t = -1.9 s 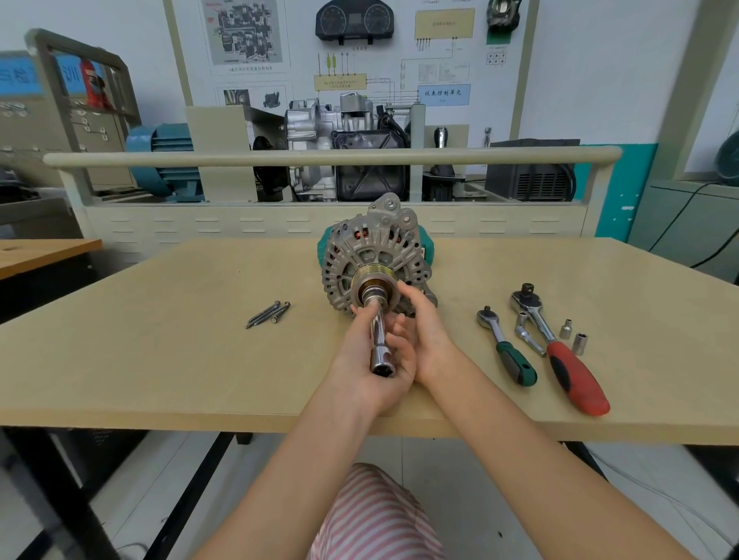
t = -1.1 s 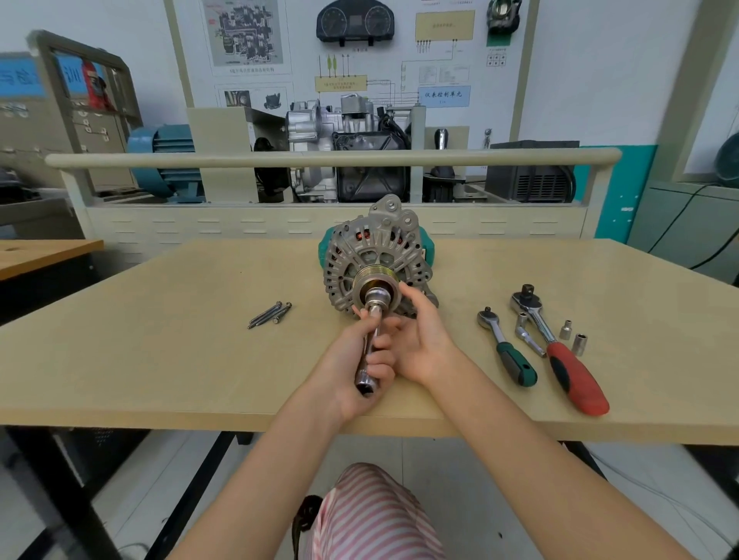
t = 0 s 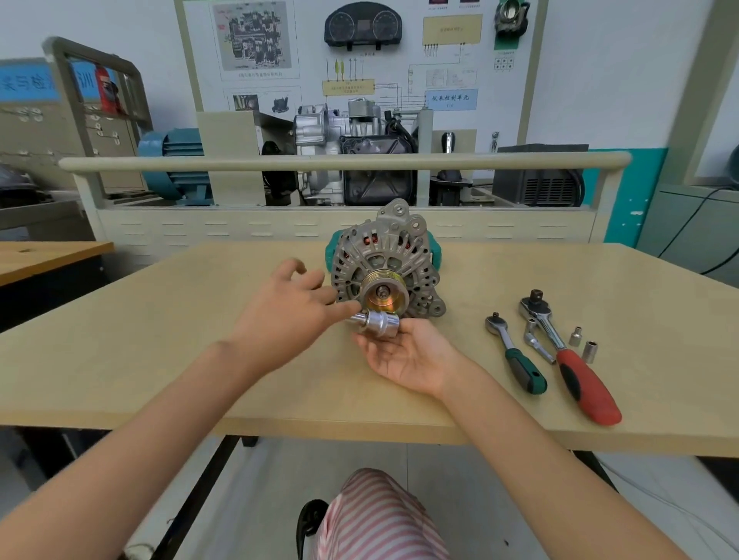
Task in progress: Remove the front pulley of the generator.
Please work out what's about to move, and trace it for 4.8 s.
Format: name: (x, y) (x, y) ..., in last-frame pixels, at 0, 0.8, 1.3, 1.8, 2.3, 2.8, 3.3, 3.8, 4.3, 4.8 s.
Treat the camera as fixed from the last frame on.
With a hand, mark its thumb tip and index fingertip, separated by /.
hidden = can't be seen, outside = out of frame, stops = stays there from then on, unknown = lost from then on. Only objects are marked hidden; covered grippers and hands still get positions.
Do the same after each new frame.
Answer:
chrome extension bar: (357, 319) (281, 317) (260, 311) (282, 329) (361, 349) (371, 349) (339, 336) (460, 382) (510, 380) (514, 368)
large chrome socket: (382, 324) (314, 294) (289, 277) (323, 305) (380, 345) (387, 344) (396, 337) (491, 296) (502, 289) hidden
steel hex nut: hidden (336, 336) (292, 334) (282, 331) (272, 327) stops
left hand: (307, 323)/(342, 310) (289, 321)/(298, 295) (271, 313)/(276, 289) (291, 329)/(302, 314) (378, 353)/(361, 347) (387, 356)/(368, 350) (352, 335)/(337, 337) (471, 327)/(462, 333) (492, 339)/(487, 344) (499, 322)/(489, 339)
right hand: (378, 328)/(357, 329) (329, 335)/(323, 334) (296, 334)/(300, 325) (346, 295)/(324, 323) (374, 318)/(373, 339) (392, 317)/(391, 337) (403, 311)/(405, 331) (472, 283)/(485, 294) (501, 293)/(494, 276) (508, 285)/(504, 279)

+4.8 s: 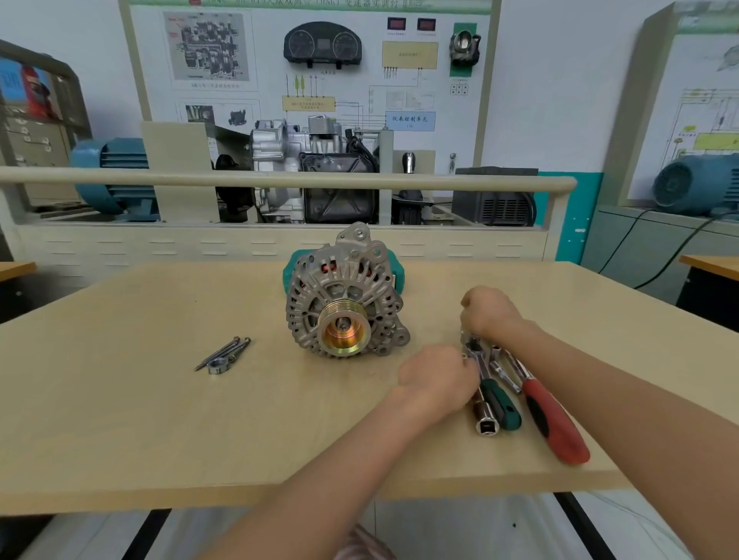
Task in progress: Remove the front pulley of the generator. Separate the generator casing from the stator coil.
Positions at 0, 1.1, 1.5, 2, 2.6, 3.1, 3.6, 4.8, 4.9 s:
gray metal generator: (344, 293) (344, 306) (339, 307) (350, 306) stops
brass-colored grooved pulley: (343, 328) (290, 305) (286, 303) (289, 311) stops
chrome extension bar: (482, 404) (454, 363) stops
left hand: (464, 353)/(454, 370) (287, 285)/(303, 290) (282, 298)/(301, 301) (278, 297)/(271, 285) (271, 290)/(278, 279) (280, 294)/(277, 282) (276, 288)/(276, 289) (271, 279)/(278, 306) (271, 282)/(277, 301)
right hand: (471, 311)/(467, 304) (407, 284)/(406, 308) (389, 280)/(374, 298) (386, 286)/(381, 306) (388, 285)/(369, 292) stops

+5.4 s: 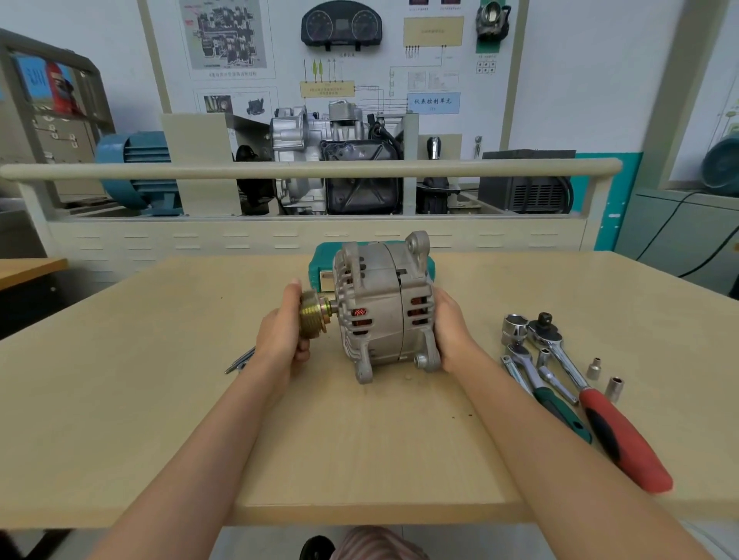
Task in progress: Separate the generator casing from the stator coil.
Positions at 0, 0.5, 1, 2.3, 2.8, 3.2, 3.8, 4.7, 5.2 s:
gray metal generator: (383, 304) (385, 304) (384, 304) (378, 302) (379, 297) (378, 300) (353, 320) (365, 340) (365, 326)
brass-colored grooved pulley: (311, 314) (303, 325) (267, 361) (260, 335) stops
left hand: (294, 281)/(313, 313) (290, 291)/(298, 325) (288, 338)/(281, 345) (342, 242)/(348, 253) (357, 225)/(361, 243) (348, 236)/(357, 244) (291, 330)/(257, 273) (353, 284)/(346, 292) (320, 290)/(328, 293)
right hand: (423, 282)/(404, 290) (425, 284)/(405, 289) (425, 284)/(403, 291) (431, 306)/(429, 335) (435, 264)/(428, 271) (425, 268)/(421, 270) (406, 275)/(400, 280) (437, 302)/(409, 314) (421, 273)/(407, 272)

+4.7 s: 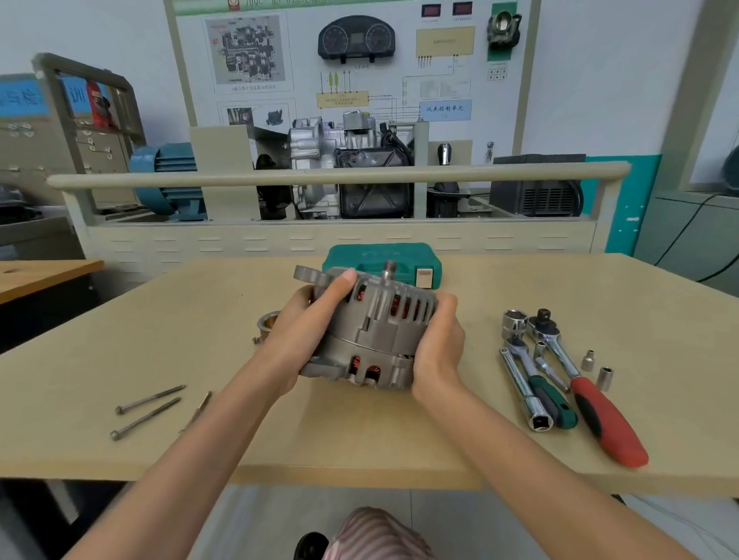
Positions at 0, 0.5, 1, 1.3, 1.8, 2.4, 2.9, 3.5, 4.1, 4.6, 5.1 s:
gray metal generator: (369, 328) (370, 317) (364, 315) (380, 314) (371, 301) (374, 316) (378, 317) (379, 308) (394, 311) (398, 312) (401, 285)
left hand: (356, 275)/(353, 286) (329, 282)/(338, 289) (331, 289)/(349, 297) (352, 286)/(349, 317) (341, 289)/(347, 279) (347, 295)/(339, 269) (351, 293)/(349, 287) (385, 324)/(341, 296) (345, 247)/(341, 270) (357, 249)/(377, 268) (347, 222)/(361, 244)
right hand: (436, 295)/(410, 306) (421, 269)/(409, 268) (414, 260)/(399, 274) (439, 272)/(422, 287) (438, 260)/(410, 269) (427, 270)/(408, 274) (440, 268)/(412, 279) (437, 279)/(407, 283) (460, 276)/(427, 286) (455, 285)/(442, 297) (473, 244)/(444, 238)

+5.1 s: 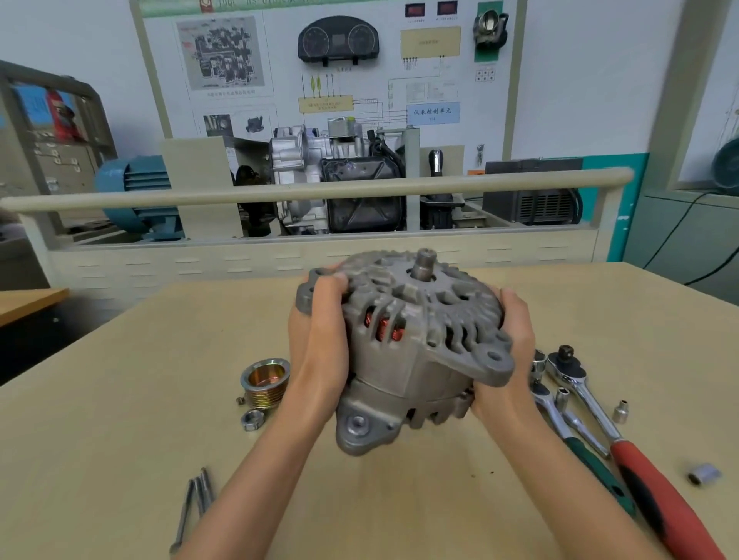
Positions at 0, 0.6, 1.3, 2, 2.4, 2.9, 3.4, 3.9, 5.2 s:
gray metal generator: (410, 341) (407, 369) (407, 364) (408, 385) (390, 382) (382, 383) (371, 383) (388, 375) (401, 351)
left hand: (344, 276)/(360, 294) (348, 295)/(367, 306) (328, 315)/(347, 311) (325, 304)/(337, 330) (255, 339)/(315, 348) (307, 340)/(311, 319) (295, 318)/(333, 322) (317, 350)/(321, 331) (342, 290)/(359, 282)
right hand: (490, 284)/(456, 279) (463, 326)/(450, 321) (463, 302)/(449, 303) (458, 366)/(483, 332) (473, 309)/(430, 316) (479, 310)/(445, 318) (436, 301)/(410, 308) (399, 283)/(385, 297) (415, 334)/(414, 274)

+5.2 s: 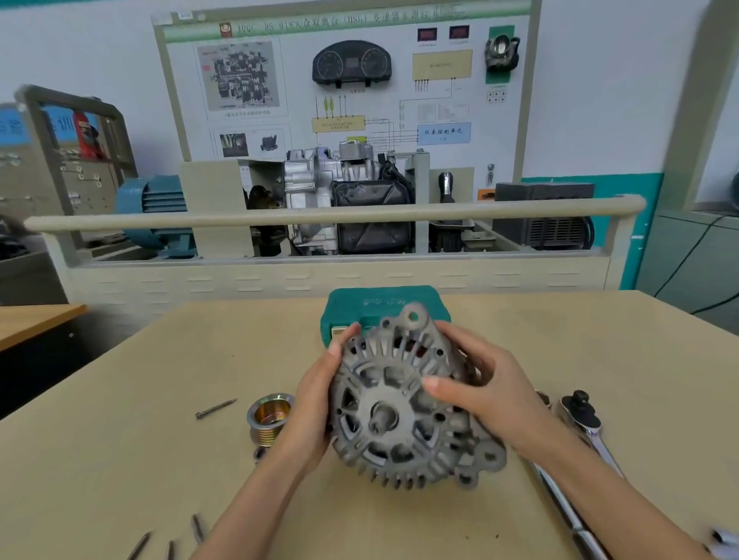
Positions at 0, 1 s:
gray metal generator: (404, 402) (391, 416)
left hand: (347, 337)/(364, 324) (334, 336)/(345, 322)
right hand: (418, 391)/(418, 323) (418, 477)/(411, 360)

